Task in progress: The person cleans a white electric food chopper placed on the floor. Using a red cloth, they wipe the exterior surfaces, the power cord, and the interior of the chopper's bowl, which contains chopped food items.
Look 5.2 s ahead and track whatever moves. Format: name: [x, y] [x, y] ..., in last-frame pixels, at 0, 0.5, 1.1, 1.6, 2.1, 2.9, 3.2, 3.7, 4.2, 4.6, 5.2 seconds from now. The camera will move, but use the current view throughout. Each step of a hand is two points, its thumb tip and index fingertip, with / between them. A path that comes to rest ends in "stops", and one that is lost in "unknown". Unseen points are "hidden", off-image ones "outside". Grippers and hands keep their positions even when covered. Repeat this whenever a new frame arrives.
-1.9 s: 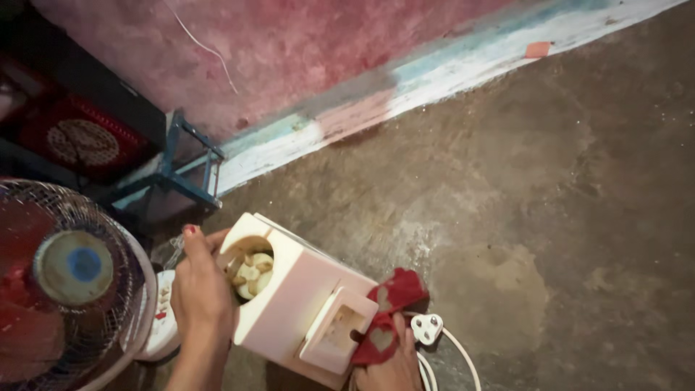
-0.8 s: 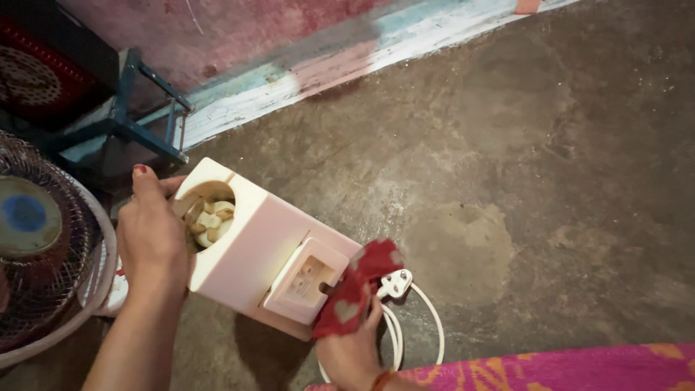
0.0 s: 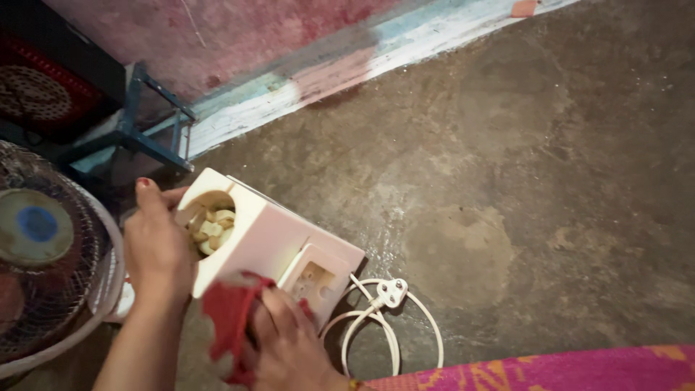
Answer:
red cloth with heart pattern: [233, 317] [284, 209] [246, 214] [344, 266] [370, 278] [339, 245] [345, 241] [377, 244] [395, 256] [370, 243] [335, 265]
white electric food chopper: [266, 248] [240, 252] [234, 271] [245, 270] [243, 258] [220, 215] [224, 224] stops
white power cord with plug: [391, 292] [391, 292] [391, 292] [391, 292] [391, 292] [391, 292] [391, 292] [350, 262] [362, 261] [349, 234] [302, 251]
left hand: [139, 183]/[190, 200] [136, 184]/[193, 198] [121, 191]/[189, 202] [133, 196]/[187, 209] [210, 301]/[218, 283] [202, 261]/[211, 237] [263, 282]/[258, 277] [371, 301]/[349, 293] [345, 288]/[341, 287] [350, 276]/[335, 256] [294, 256]/[307, 236]
right hand: [237, 353]/[232, 316] [251, 235]/[266, 193] [249, 228]/[253, 188] [343, 238]/[346, 244] [361, 296]/[372, 254] [328, 252]/[331, 222] [344, 220]/[345, 204] [371, 219]/[366, 211] [391, 232]/[390, 225] [359, 243]/[352, 222] [330, 226]/[310, 221]

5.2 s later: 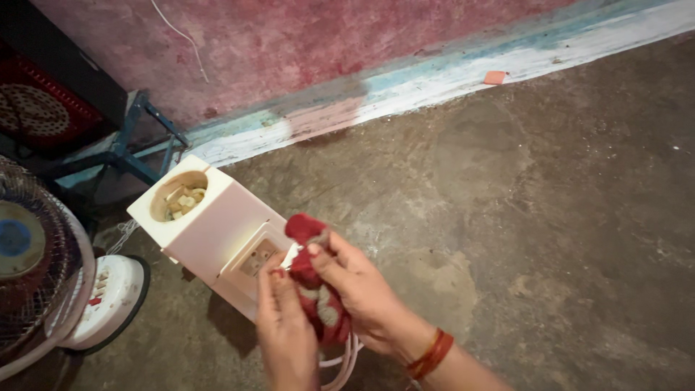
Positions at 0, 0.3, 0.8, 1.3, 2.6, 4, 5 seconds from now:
red cloth with heart pattern: [317, 282] [322, 282] [306, 286] [327, 296] [293, 243] [321, 277] [339, 249]
white power cord with plug: [293, 257] [305, 263] [292, 264] [303, 273] [339, 367] [302, 277] [317, 264]
left hand: [280, 272]/[294, 256] [291, 278]/[302, 262] [280, 282]/[293, 274] [289, 284]/[299, 280] [291, 287]/[287, 259] [279, 294]/[282, 272] [297, 287]/[279, 261]
right hand: [317, 245]/[299, 240] [321, 226]/[297, 236] [302, 230]/[284, 239] [317, 227]/[307, 241] [290, 256]/[294, 242] [319, 287]/[318, 267] [334, 218]/[324, 210]

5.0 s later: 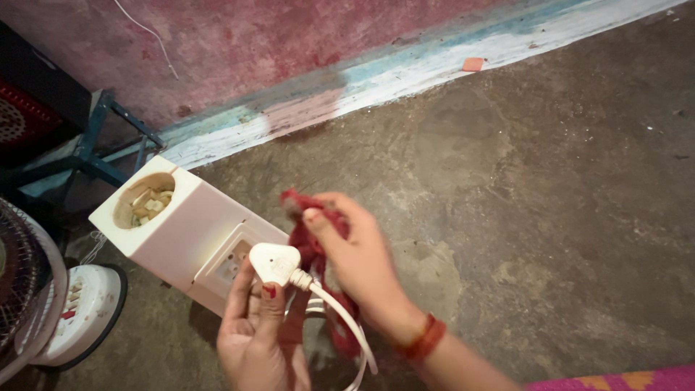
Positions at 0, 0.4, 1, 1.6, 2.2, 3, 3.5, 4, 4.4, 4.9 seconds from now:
red cloth with heart pattern: [315, 244] [268, 233] [275, 229] [268, 280] [222, 300] [283, 287] [211, 324] [237, 341] [287, 338] [221, 341]
white power cord with plug: [276, 263] [276, 271] [277, 286] [222, 263] [125, 282] [45, 284] [62, 272] [153, 337] [157, 362] [178, 345]
left hand: [273, 287]/[254, 260] [265, 288]/[276, 248] [214, 289]/[279, 238] [197, 269]/[213, 236] [71, 266]/[82, 246] outside [16, 273]/[41, 240] [94, 304]/[149, 273] outside/[53, 289] [24, 323]/[39, 281]
right hand: [308, 213]/[298, 205] [270, 275]/[263, 232] [287, 289]/[260, 237] [257, 294]/[268, 269] [239, 325]/[241, 295] [313, 251]/[304, 251] [231, 369]/[237, 352] [258, 386]/[269, 367] [319, 379]/[323, 362] [257, 381]/[251, 366]

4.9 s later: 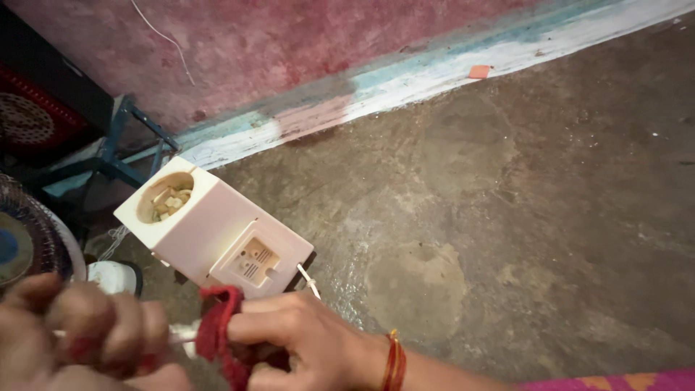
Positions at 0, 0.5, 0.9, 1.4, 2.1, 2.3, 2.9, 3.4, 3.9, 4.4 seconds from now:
red cloth with heart pattern: [220, 331] [218, 302] [230, 310] [203, 275] [272, 334] [266, 319] [272, 306] [249, 295] [261, 261] [251, 326]
white power cord with plug: [179, 336] [152, 291] [153, 300] [104, 247] [129, 271] [94, 306] [153, 300] [138, 308] [175, 319] [179, 278]
left hand: [33, 313]/[47, 274] [21, 315]/[68, 286] [5, 293]/[30, 282] [135, 224]/[139, 202] [10, 260]/[41, 241] [131, 241]/[162, 227] [53, 264]/[89, 251] outside/[31, 270] [39, 326]/[111, 287] [126, 260]/[171, 233]
right hand: [254, 369]/[249, 355] [229, 312]/[227, 306] [250, 334]/[246, 323] [188, 269]/[190, 273] [233, 308]/[231, 313] [210, 305]/[208, 312] [266, 297]/[262, 299] [265, 300]/[239, 298] [265, 208]/[228, 207] [221, 254]/[227, 290]

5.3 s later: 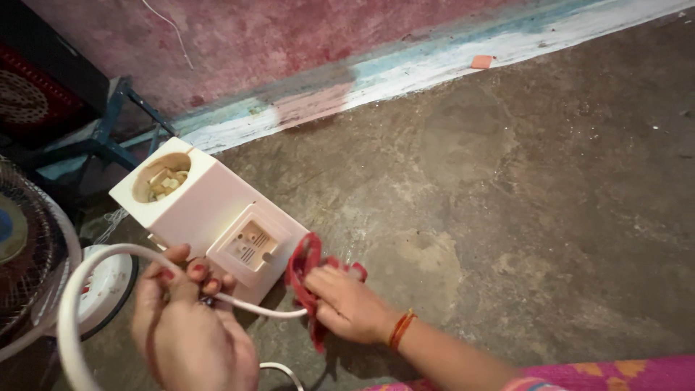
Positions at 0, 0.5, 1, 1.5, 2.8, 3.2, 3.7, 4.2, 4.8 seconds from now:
red cloth with heart pattern: [309, 280] [327, 264] [399, 243] stops
white power cord with plug: [206, 291] [206, 286] [263, 253] [310, 261] [211, 304] [256, 270] [257, 248] [250, 243] [248, 245]
left hand: [180, 264]/[181, 252] [161, 264]/[177, 245] [296, 262]/[284, 239] [286, 284]/[306, 281] [220, 319]/[185, 290] [261, 289]/[214, 249] [177, 225]/[148, 189] [173, 206]/[168, 183] [171, 205]/[164, 180]
right hand: [319, 309]/[314, 296] [338, 263]/[335, 252] [289, 235]/[281, 239] [329, 263]/[349, 290] [209, 319]/[201, 290] [259, 286]/[258, 255] [254, 266]/[263, 236] [244, 262]/[257, 234] [240, 263]/[259, 237]

